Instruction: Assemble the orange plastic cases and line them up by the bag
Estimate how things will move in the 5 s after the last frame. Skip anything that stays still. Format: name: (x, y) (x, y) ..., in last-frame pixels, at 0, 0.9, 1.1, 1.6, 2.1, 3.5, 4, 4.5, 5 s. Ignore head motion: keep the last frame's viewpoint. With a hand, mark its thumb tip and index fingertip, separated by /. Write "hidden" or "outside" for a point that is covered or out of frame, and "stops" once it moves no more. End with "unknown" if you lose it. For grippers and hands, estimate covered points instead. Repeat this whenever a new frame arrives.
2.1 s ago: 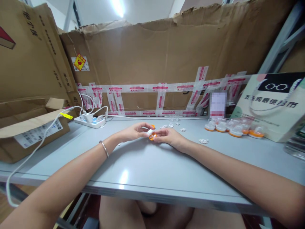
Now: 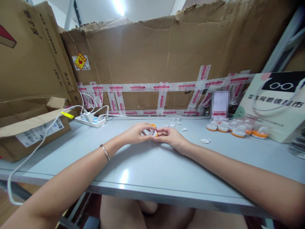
translucent white case cover: (154, 134) (151, 131) (151, 131) (153, 133) (154, 133) (154, 130) (154, 132) (154, 134) (141, 139)
left hand: (155, 138)/(159, 131) (152, 136)/(154, 128) (153, 136)/(155, 129) (152, 137)/(155, 130) (154, 138)/(155, 133) (154, 134)/(154, 129) (154, 138)/(155, 132) (154, 137)/(155, 133) (143, 143)/(144, 139)
right hand: (154, 140)/(155, 132) (154, 139)/(156, 132) (153, 139)/(156, 132) (153, 140)/(155, 133) (153, 140)/(155, 134) (153, 137)/(156, 130) (153, 139)/(157, 133) (152, 141)/(153, 134) (153, 148)/(152, 137)

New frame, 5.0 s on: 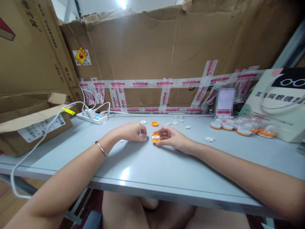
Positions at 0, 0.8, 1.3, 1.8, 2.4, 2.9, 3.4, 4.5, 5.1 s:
orange plastic case base with white gears: (156, 137) (156, 138) (157, 133) (157, 132) (157, 131) (157, 134) (158, 132) (159, 134) (161, 138)
left hand: (145, 141)/(146, 136) (156, 137)/(156, 138) (156, 134)/(156, 134) (157, 133)/(155, 132) (157, 134)/(156, 129) (157, 133)/(157, 133) (158, 130)/(157, 132) (155, 134)/(154, 137) (154, 140)/(153, 142)
right hand: (156, 145)/(155, 134) (155, 144)/(155, 135) (157, 141)/(154, 130) (157, 140)/(155, 130) (157, 139)/(155, 128) (156, 140)/(153, 132) (156, 138)/(153, 129) (157, 141)/(151, 132) (157, 142)/(151, 136)

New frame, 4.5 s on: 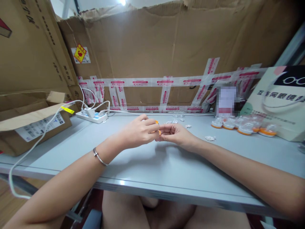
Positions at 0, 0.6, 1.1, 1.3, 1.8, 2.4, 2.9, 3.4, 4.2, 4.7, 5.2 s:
translucent white case cover: (144, 137) (144, 137) (144, 137) (144, 137) (143, 135) (154, 127) (155, 129) (157, 130) (153, 135) (154, 133) (156, 132)
left hand: (155, 133)/(154, 136) (154, 139)/(153, 141) (149, 128)/(151, 125) (147, 143)/(148, 133) (146, 139)/(146, 133) (154, 131)/(159, 124) (154, 133)/(159, 126) (155, 134)/(159, 132) (160, 131)/(154, 134) (159, 132)/(155, 134) (153, 137)/(156, 134)
right hand: (158, 140)/(151, 131) (158, 141)/(151, 134) (159, 139)/(153, 128) (159, 140)/(153, 129) (158, 139)/(153, 130) (158, 136)/(153, 129) (157, 136)/(152, 130) (158, 136)/(159, 125) (156, 139)/(154, 133) (156, 136)/(155, 133) (156, 140)/(156, 130)

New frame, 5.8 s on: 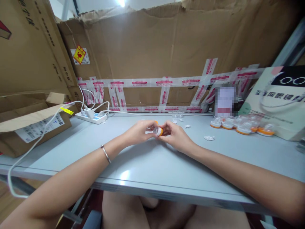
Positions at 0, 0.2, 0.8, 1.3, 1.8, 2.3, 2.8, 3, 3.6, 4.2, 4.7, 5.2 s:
orange plastic case base with white gears: (161, 132) (162, 131) (161, 131) (159, 129) (158, 128) (158, 126) (157, 127) (159, 126) (160, 127) (157, 132) stops
translucent white case cover: (158, 131) (159, 130) (158, 129) (157, 127) (155, 125) (156, 123) (156, 123) (156, 123) (157, 125) (157, 127) stops
left hand: (158, 136)/(159, 130) (158, 136)/(159, 131) (156, 133)/(160, 130) (156, 131)/(161, 126) (154, 129)/(159, 122) (154, 126)/(158, 120) (156, 125)/(156, 121) (157, 128)/(158, 120) (157, 129)/(160, 122) (161, 130)/(156, 128) (156, 125)/(159, 126) (159, 133)/(163, 128)
right hand: (158, 137)/(161, 131) (157, 137)/(162, 132) (157, 137)/(159, 128) (157, 132)/(157, 125) (159, 128)/(155, 125) (161, 124)/(156, 122) (160, 123)/(156, 124) (161, 122)/(157, 122) (162, 123)/(158, 123) (159, 126)/(154, 127) (162, 125)/(158, 126) (161, 125)/(161, 129)

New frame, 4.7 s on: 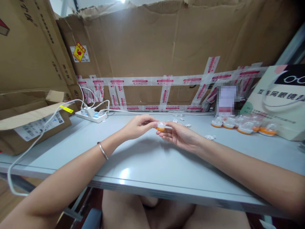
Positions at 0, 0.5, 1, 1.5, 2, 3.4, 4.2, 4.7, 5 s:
translucent white case cover: (161, 125) (160, 127) (161, 128) (161, 127) (160, 129) hidden (145, 136) stops
left hand: (157, 124)/(160, 125) (160, 132)/(164, 127) (159, 132)/(163, 129) (159, 131)/(162, 129) (157, 135)/(163, 130) (156, 136)/(155, 134) (154, 129)/(153, 129) (153, 130)/(151, 132) (153, 131)/(154, 133)
right hand: (162, 124)/(158, 124) (162, 124)/(162, 128) (161, 124)/(162, 127) (161, 124)/(162, 127) (157, 135)/(155, 131) (156, 142)/(159, 130) (156, 137)/(157, 129) stops

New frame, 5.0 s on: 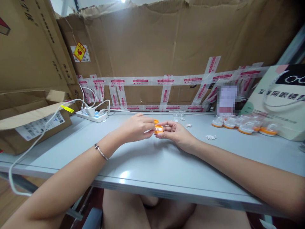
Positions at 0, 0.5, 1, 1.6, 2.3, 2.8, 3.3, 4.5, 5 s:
orange plastic case base with white gears: (159, 129) (159, 129) (159, 131) (159, 131) (160, 130) (160, 131) (157, 134) (155, 138) (155, 137)
translucent white case cover: (146, 135) (146, 135) (151, 126) (155, 129) (156, 129) (157, 130) (157, 130) (155, 133) (155, 132)
left hand: (153, 131)/(154, 132) (153, 127)/(154, 127) (150, 131)/(154, 127) (155, 133)/(158, 126) (155, 134)/(159, 126) (155, 134)/(160, 128) (157, 133)/(159, 128) (154, 136)/(158, 131) (155, 135)/(158, 131)
right hand: (158, 135)/(157, 126) (158, 134)/(158, 125) (158, 136)/(157, 128) (157, 136)/(154, 129) (157, 136)/(159, 129) (157, 136)/(161, 129) (157, 133)/(158, 129) (156, 139)/(152, 134) (156, 138)/(153, 137)

